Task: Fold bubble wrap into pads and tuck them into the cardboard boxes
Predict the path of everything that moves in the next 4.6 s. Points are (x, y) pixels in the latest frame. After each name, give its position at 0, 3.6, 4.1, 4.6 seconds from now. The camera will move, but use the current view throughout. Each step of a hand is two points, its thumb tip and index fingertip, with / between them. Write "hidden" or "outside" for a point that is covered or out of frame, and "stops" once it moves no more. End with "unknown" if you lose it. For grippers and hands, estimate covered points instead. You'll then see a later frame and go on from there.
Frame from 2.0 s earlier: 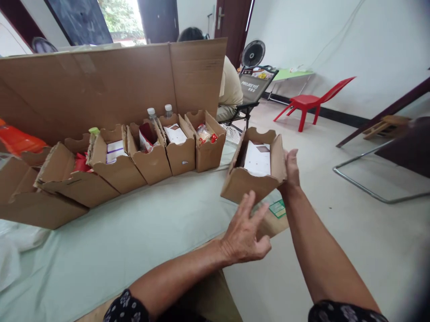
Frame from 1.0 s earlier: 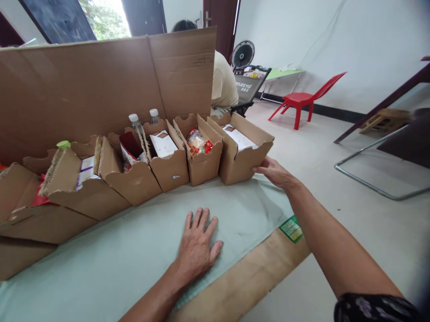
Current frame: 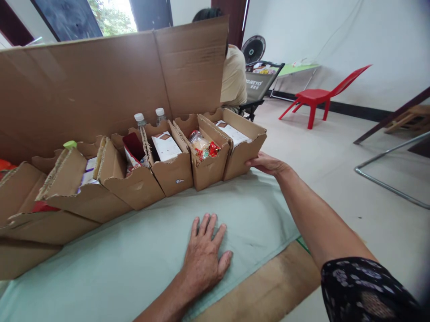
cardboard box with white carton: (239, 143) hidden hidden (213, 159)

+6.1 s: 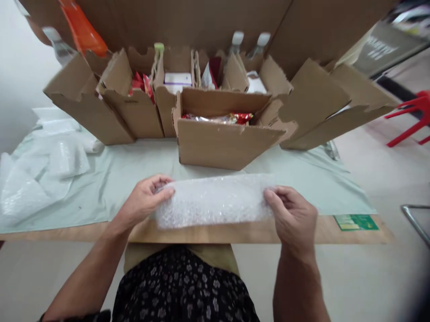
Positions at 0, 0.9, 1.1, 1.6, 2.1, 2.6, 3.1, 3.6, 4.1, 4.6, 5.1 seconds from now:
wide bubble wrap sheet: (215, 200) (211, 195) (210, 196) (225, 216) (211, 209) (209, 210) (207, 211) (210, 202) (207, 199) (202, 218) (202, 199)
left hand: (173, 188)/(172, 183) (182, 206)/(185, 193) (186, 203)/(192, 199) (176, 197)/(184, 191) (185, 190)/(182, 167) (186, 204)/(184, 183) (178, 253)/(186, 209) (173, 196)/(175, 188) (171, 192)/(166, 194) (193, 173)/(199, 168) (185, 224)/(189, 193)
right hand: (265, 190)/(265, 192) (250, 212)/(249, 200) (244, 209)/(237, 206) (283, 212)/(279, 208) (253, 194)/(262, 174) (238, 213)/(240, 192) (250, 240)/(237, 230) (248, 204)/(248, 209) (240, 196)/(243, 194) (214, 256)/(212, 227) (229, 230)/(217, 206)

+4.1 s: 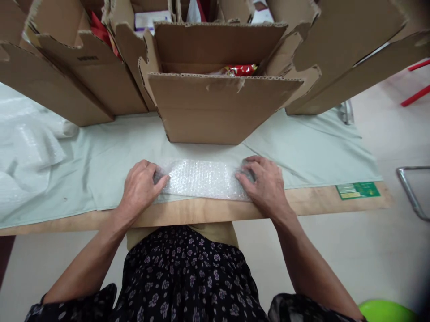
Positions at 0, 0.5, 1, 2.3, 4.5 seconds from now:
wide bubble wrap sheet: (203, 179) (197, 200) (194, 182) (195, 182) (250, 78)
left hand: (164, 175)/(158, 177) (185, 152)/(191, 145) (178, 208)/(181, 175) (184, 197)/(184, 183) (168, 119)/(147, 61)
right hand: (239, 172)/(242, 170) (212, 234)/(209, 207) (225, 212)/(212, 186) (207, 198)/(199, 192) unknown

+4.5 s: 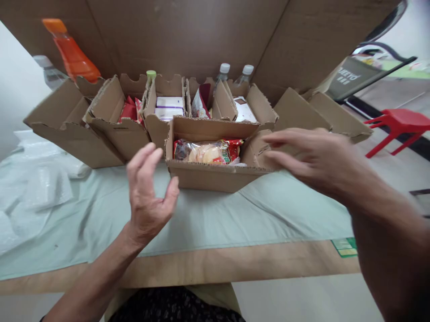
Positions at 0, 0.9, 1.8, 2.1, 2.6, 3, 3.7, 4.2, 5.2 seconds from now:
cardboard box with red snack bag: (214, 157) (163, 171) (303, 211) (323, 201) (317, 177) (308, 162) (294, 138) (292, 130) (292, 130)
cardboard box with white and brown carton: (250, 106) (250, 106) (250, 106) (250, 106) (250, 106) (250, 106) (250, 106) (250, 106) (330, 240)
left hand: (175, 179)/(168, 150) (145, 211)/(122, 186) unknown

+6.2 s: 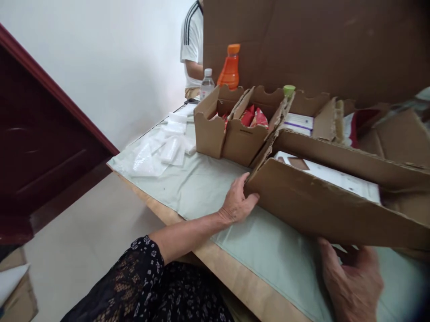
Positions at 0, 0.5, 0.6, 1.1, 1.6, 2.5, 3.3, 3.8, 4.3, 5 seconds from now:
narrow bubble wrap strip: (171, 149) (172, 147) (173, 147) (222, 200) (266, 221) (249, 245) (238, 241) (260, 228) (262, 238) (267, 241)
left hand: (258, 195)/(253, 173) (174, 158)/(168, 145) (172, 156)/(167, 144) (202, 206)/(208, 198) (248, 222)/(247, 216) (254, 255)/(255, 215) (225, 232)/(241, 217) (206, 210)/(209, 205) (260, 242)/(249, 226) (260, 235)/(261, 221)
right hand: (315, 236)/(337, 236) (313, 236)/(330, 241) (312, 235)/(331, 242) (317, 258)/(319, 242) (296, 245)/(289, 238) (259, 267)/(248, 270) (261, 273)/(245, 262) (311, 274)/(298, 260) (294, 268)/(280, 259) (301, 273)/(288, 260)

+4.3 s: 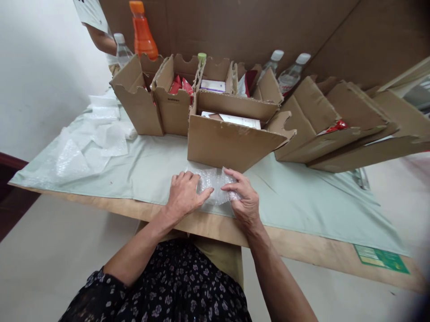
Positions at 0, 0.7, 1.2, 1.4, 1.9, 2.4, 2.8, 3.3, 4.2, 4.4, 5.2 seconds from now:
left hand: (209, 188)/(200, 181) (209, 183)/(208, 173) (215, 187)/(209, 182) (208, 186)/(209, 185) (197, 178)/(195, 181) (204, 183)/(204, 184) (174, 166)/(171, 166) (169, 169)/(168, 170) (168, 170)/(169, 170) (168, 170)/(168, 168) (180, 179)/(182, 172)
right hand: (229, 192)/(220, 191) (234, 193)/(224, 189) (233, 196)/(222, 190) (234, 197)/(222, 189) (233, 194)/(224, 190) (223, 201)/(209, 196) (248, 201)/(238, 193) (267, 208)/(259, 200) (257, 205)/(248, 195) (256, 205)/(246, 195) (258, 202)/(253, 195)

